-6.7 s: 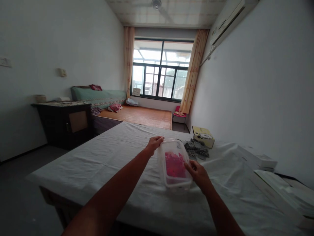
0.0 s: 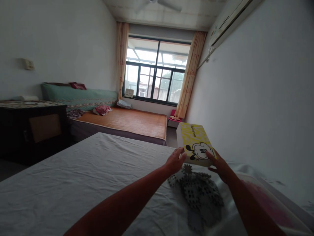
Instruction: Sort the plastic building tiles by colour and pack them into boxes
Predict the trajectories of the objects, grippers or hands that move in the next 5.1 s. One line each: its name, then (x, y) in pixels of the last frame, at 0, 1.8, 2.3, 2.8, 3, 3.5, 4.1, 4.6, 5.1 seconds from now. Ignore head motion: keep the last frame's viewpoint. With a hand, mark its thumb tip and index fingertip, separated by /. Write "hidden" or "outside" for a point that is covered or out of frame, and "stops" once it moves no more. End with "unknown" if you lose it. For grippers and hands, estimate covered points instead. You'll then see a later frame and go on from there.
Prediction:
yellow Mickey Mouse box lid: (196, 143) (75, 188) stops
white cardboard box base: (195, 153) (145, 212) (155, 204) stops
handful of grey tiles: hidden hidden hidden (193, 188) (195, 186) (177, 174) (160, 201) stops
right hand: (207, 151)/(208, 147) (105, 185)/(116, 164) (186, 194)/(195, 178) (190, 193)/(192, 183) (194, 190)/(195, 184) (172, 180)/(181, 173) (176, 167)/(171, 159) (177, 184)/(180, 170) (188, 186)/(189, 175)

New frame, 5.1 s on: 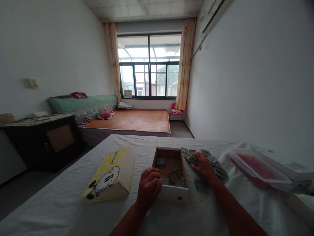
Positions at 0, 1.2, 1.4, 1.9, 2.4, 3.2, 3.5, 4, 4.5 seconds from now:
handful of grey tiles: (192, 159) (169, 170) (169, 170) (169, 170) (169, 170) hidden hidden hidden hidden
handful of grey tiles: hidden (201, 164) (201, 164) (202, 164) (208, 160) (172, 173) hidden hidden hidden
handful of grey tiles: hidden hidden hidden hidden hidden (202, 180) (202, 180) (198, 172) (198, 169)
right hand: (194, 163)/(194, 156) (197, 169)/(199, 159) (198, 169)/(199, 160) (202, 166)/(199, 160) (212, 160)/(208, 155) (198, 173)/(195, 158) (206, 185)/(201, 167) (199, 180)/(197, 166) (205, 175)/(199, 167)

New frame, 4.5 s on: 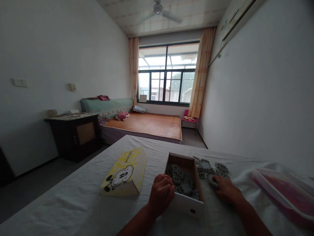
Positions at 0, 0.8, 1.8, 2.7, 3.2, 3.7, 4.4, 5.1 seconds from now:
handful of grey tiles: (213, 182) (193, 165) hidden hidden hidden hidden hidden hidden
handful of grey tiles: hidden (207, 166) (200, 166) (213, 167) (184, 175) hidden hidden hidden
grey plastic tile: hidden hidden hidden (208, 191) (208, 191) (205, 187) (183, 180) hidden
handful of grey tiles: hidden hidden hidden hidden (230, 177) (230, 177) (230, 177) (219, 177)
right hand: (220, 191)/(213, 182) (189, 170)/(190, 165) (199, 177)/(195, 164) (212, 173)/(209, 163) (200, 167)/(195, 162) (206, 197)/(200, 183) (189, 178)/(182, 165) (209, 169)/(212, 163)

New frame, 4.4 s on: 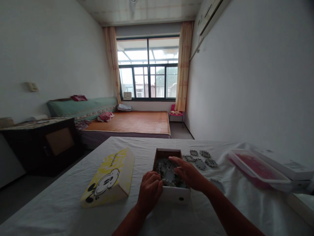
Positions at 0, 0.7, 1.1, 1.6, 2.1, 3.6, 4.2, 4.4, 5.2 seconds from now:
handful of grey tiles: (211, 163) (204, 164) (201, 166) (201, 167) (179, 153) hidden hidden hidden hidden
handful of grey tiles: hidden hidden hidden hidden (201, 160) (190, 162) (190, 165) (190, 165) (166, 167)
right hand: (176, 171)/(169, 160) (194, 158)/(197, 152) (198, 173)/(198, 162) (202, 171)/(198, 160) (179, 158)/(181, 145) (189, 169)/(189, 161) (191, 170)/(190, 160) (191, 170)/(190, 160) (171, 159)/(175, 147)

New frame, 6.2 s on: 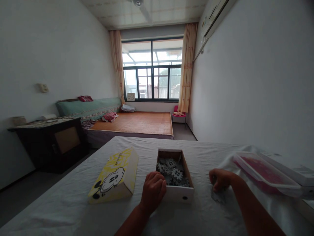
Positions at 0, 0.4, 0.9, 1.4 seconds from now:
yellow Mickey Mouse box lid: (114, 176) (114, 176) (114, 176) (108, 178)
grey plastic tile: (218, 193) (209, 182) (161, 172) hidden
left hand: (164, 182)/(166, 187) (164, 182)/(166, 187) (161, 182)/(164, 186) (131, 179)/(135, 175)
right hand: (217, 192)/(213, 184) (208, 177)/(208, 176) (172, 174)/(164, 175) (169, 186)/(160, 183)

